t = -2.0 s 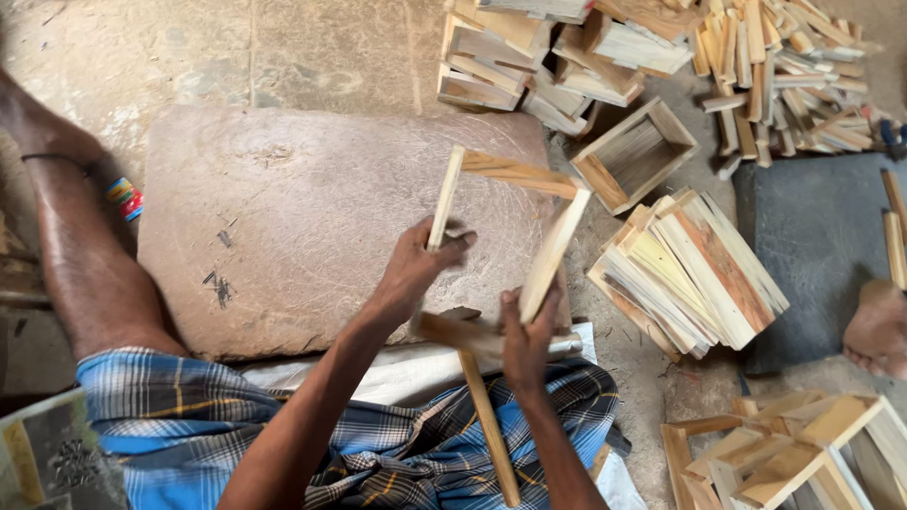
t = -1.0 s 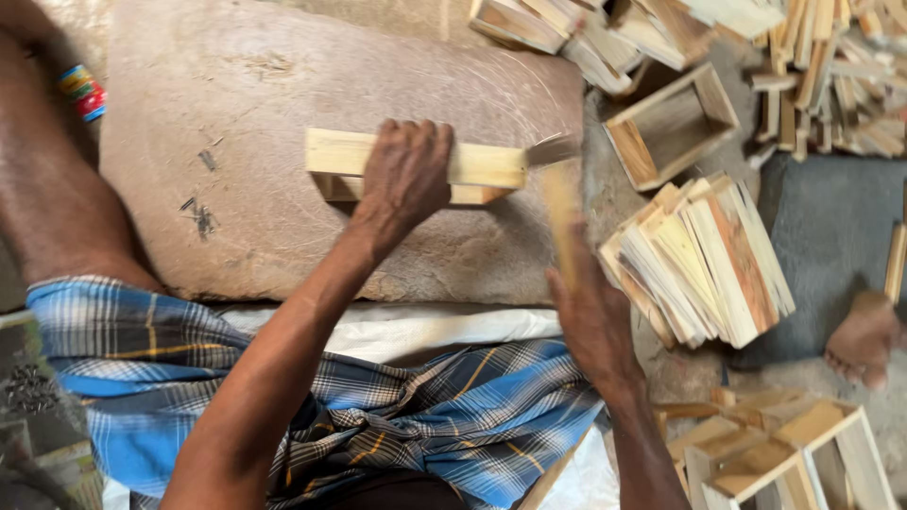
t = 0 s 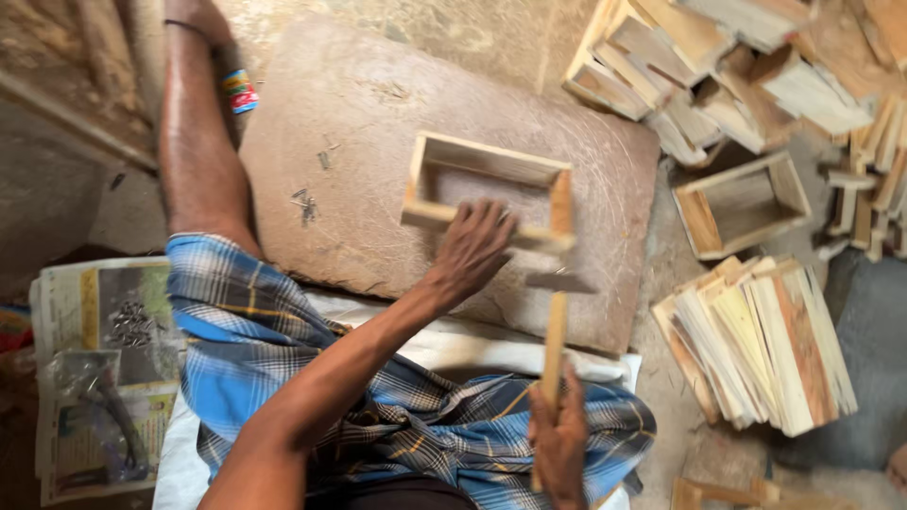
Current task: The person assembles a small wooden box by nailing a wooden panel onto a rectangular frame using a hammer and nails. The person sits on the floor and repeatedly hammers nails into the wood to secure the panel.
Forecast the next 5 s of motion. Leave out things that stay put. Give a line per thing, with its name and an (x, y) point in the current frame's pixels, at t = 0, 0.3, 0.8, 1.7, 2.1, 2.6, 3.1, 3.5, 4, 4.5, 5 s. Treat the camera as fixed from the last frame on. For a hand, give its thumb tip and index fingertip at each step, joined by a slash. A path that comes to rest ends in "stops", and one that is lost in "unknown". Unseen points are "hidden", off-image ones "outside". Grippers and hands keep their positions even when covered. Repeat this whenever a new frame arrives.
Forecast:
rectangular wooden frame: (489, 193) (492, 220) (498, 213) stops
wooden-handled hammer: (553, 361) (536, 397) (543, 434) stops
panel of three wooden slats: (804, 344) (804, 344) (804, 344) (761, 313) (544, 318) (525, 317) (496, 307) (477, 289) (473, 282) (502, 289) (628, 302)
left hand: (497, 240)/(497, 224) (468, 274)/(476, 244) (366, 279)/(353, 275) (479, 311)/(475, 293) (539, 313)/(538, 295) (520, 315)/(515, 292) (483, 290)/(475, 280) (469, 263)/(462, 257) (464, 257)/(460, 250) (510, 260)/(500, 223) (710, 291)/(750, 275)
right hand: (531, 390)/(563, 357) (512, 405)/(532, 377) (765, 381)/(824, 386) (794, 398)/(807, 387) (608, 395)/(609, 380) (529, 396)/(553, 364) (523, 390)/(538, 351) (522, 411)/(551, 341) (517, 398)/(527, 365) (526, 380)/(549, 374) (623, 367)/(652, 368)

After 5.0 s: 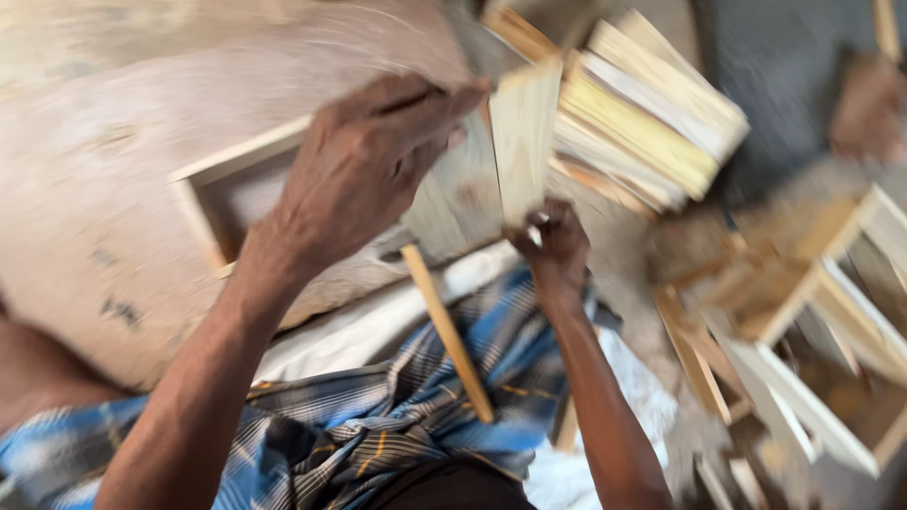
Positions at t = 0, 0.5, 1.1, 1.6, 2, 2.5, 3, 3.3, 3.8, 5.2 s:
wooden-handled hammer: (442, 323) (440, 306) (646, 284) (690, 206) (695, 212) (710, 245) (589, 251) (577, 255) (451, 347) (444, 346)
panel of three wooden slats: (482, 170) (572, 122) (575, 139) (583, 138) (593, 136) (505, 141) (433, 213) (437, 213) (357, 183) (304, 174)
left hand: (458, 139)/(482, 95) (548, 111)/(590, 85) (588, 118)/(597, 64) (590, 124)/(597, 64) (591, 127)/(606, 65) (451, 145)/(440, 93) (352, 226)/(363, 212) (356, 232)/(366, 216) (294, 225)/(274, 167) (244, 137)/(221, 156)
right hand: (514, 234)/(536, 220) (411, 334)/(424, 282) (606, 312)/(649, 263) (649, 252)/(704, 192) (651, 256)/(707, 204) (649, 292)/(707, 246) (574, 296)/(615, 245) (536, 301)/(555, 295) (443, 353)/(452, 301) (383, 205)/(378, 195)

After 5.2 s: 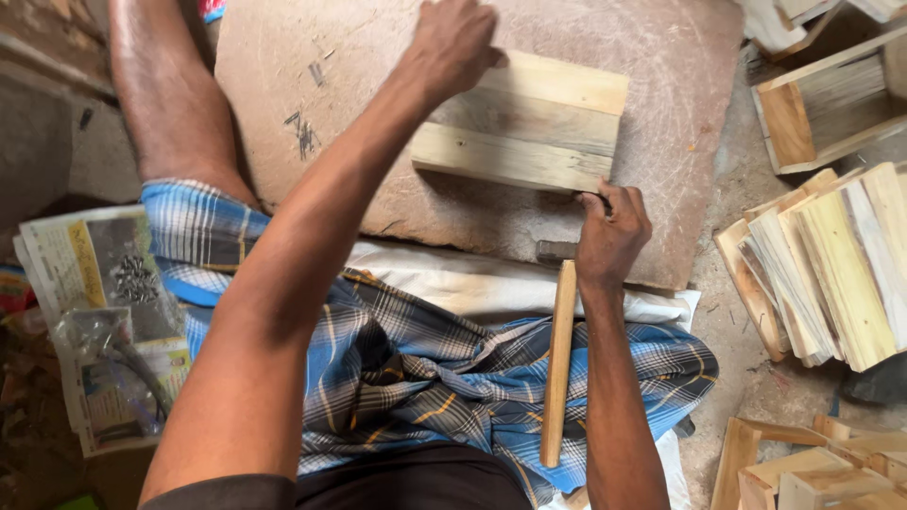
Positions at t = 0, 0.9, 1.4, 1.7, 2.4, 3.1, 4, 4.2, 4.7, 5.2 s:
left hand: (490, 57)/(459, 61) (480, 33)/(461, 37) (480, 34)/(463, 36) (443, 97)/(420, 57) (417, 167)/(423, 137) (267, 118)/(268, 126) (255, 79)/(257, 72) (308, 100)/(316, 88) (343, 116)/(355, 120) (304, 33)/(286, 13)

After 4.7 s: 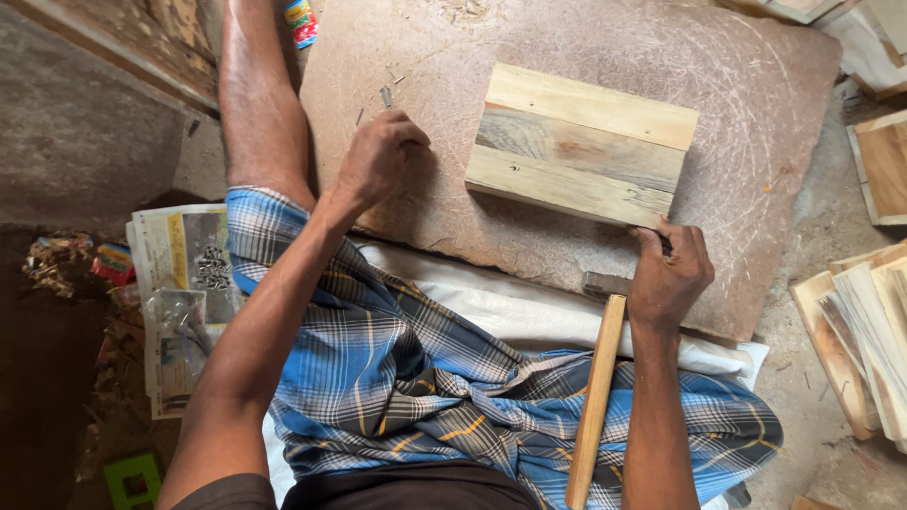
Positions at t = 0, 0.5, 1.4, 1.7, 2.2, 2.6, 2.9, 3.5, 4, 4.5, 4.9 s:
wooden-handled hammer: (599, 390) (599, 390) (599, 390) (599, 390) (599, 390) (599, 390) (599, 390) (630, 364) (642, 312) (677, 310) (638, 290)
left hand: (411, 136)/(422, 140) (387, 61)/(374, 44) (425, 14)/(438, 21) (378, 32)/(372, 43) (355, 110)/(358, 114) (500, 131)/(502, 117) (610, 199)/(616, 191) (613, 200)/(614, 187) (605, 205)/(602, 188) (596, 197)/(602, 186) (577, 172)/(606, 154)
right hand: (640, 226)/(649, 224) (643, 228)/(654, 224) (638, 228)/(650, 223) (644, 230)/(655, 227) (644, 224)/(653, 224) (652, 224)/(660, 221) (651, 223)/(660, 221) (605, 347)/(657, 309) (621, 347)/(659, 305) (643, 355)/(679, 320) (631, 353)/(647, 334)

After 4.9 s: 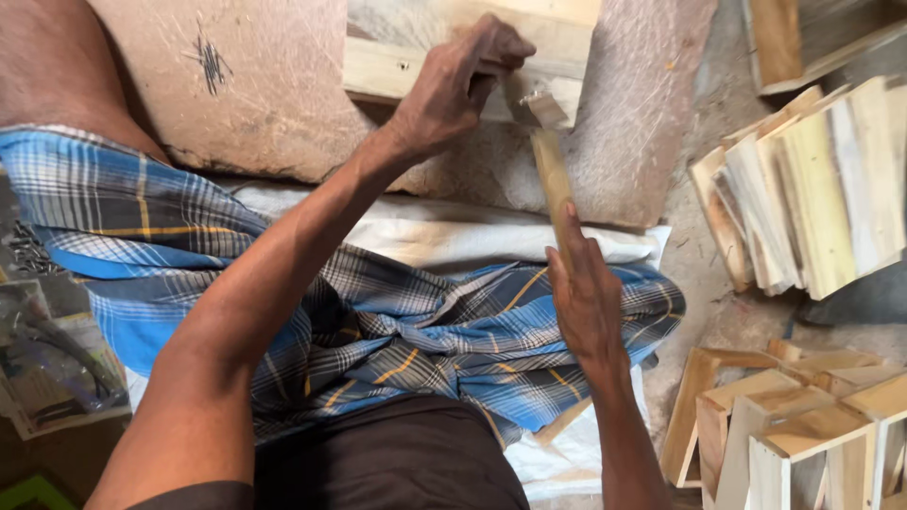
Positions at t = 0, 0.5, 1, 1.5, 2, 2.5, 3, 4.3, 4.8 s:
rectangular wooden frame: (380, 98) (380, 98) (470, 126) (412, 147) (418, 159) (384, 127) stops
wooden-handled hammer: (561, 205) (580, 236) (544, 266) (545, 265) (545, 265) (545, 265) (554, 261) (576, 188) (669, 218)
panel of three wooden slats: (471, 35) (471, 35) (476, 46) (450, 19) (441, 21) (458, 36) stops
left hand: (485, 83)/(517, 56) (480, 89)/(512, 54) outside (368, 92)/(353, 78) (368, 100)/(355, 82) (203, 65)/(214, 56) (227, 66)/(226, 64) (494, 107)/(482, 94) (456, 168)/(469, 139)
right hand: (565, 271)/(578, 250) (558, 290)/(583, 246) (518, 236)/(530, 208) (468, 132)/(481, 121) (472, 145)/(480, 142) (478, 157)/(482, 151) (533, 266)/(551, 225) (541, 255)/(577, 214) (590, 288)/(635, 264)

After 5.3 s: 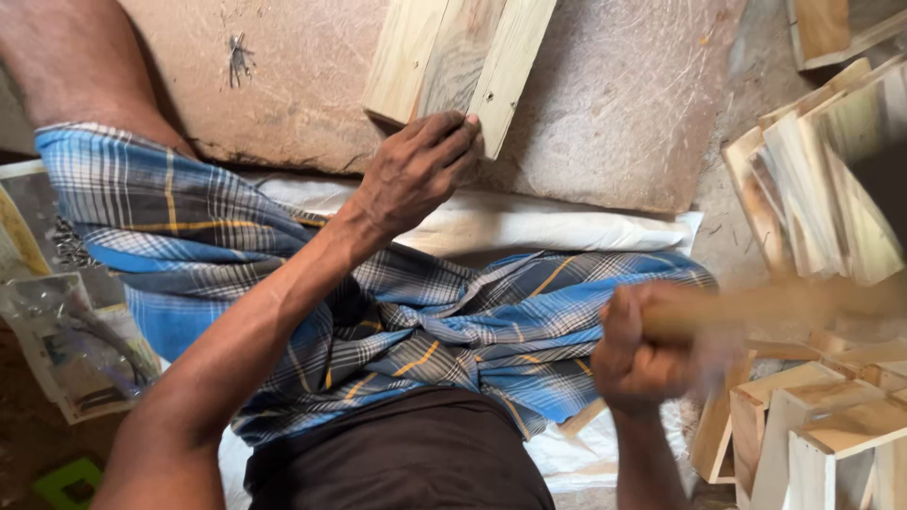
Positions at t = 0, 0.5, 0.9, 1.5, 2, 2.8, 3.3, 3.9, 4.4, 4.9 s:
rectangular wooden frame: (390, 123) (390, 123) (390, 123) (493, 116) (460, 91) stops
wooden-handled hammer: (787, 302) (584, 205) (591, 248) (597, 269) (597, 269) (597, 269) (597, 269) (597, 269) (597, 269) (613, 205)
panel of three wooden slats: (463, 50) (463, 50) (463, 50) outside outside outside stops
left hand: (463, 159)/(478, 134) (462, 161)/(478, 132) (484, 147)/(486, 133) outside (345, 77)/(355, 23) (332, 72)/(344, 53) (198, 49)/(202, 50) (412, 54)/(427, 23) (523, 79)/(533, 35) (525, 77)/(521, 60)
right hand: (583, 260)/(595, 255) (558, 262)/(584, 226) (570, 290)/(604, 243) (505, 103)/(538, 64) (554, 106)/(566, 66) (557, 104)/(564, 75) (558, 101)/(564, 72) (552, 105)/(566, 71) (568, 122)/(590, 75) (576, 255)/(624, 201)

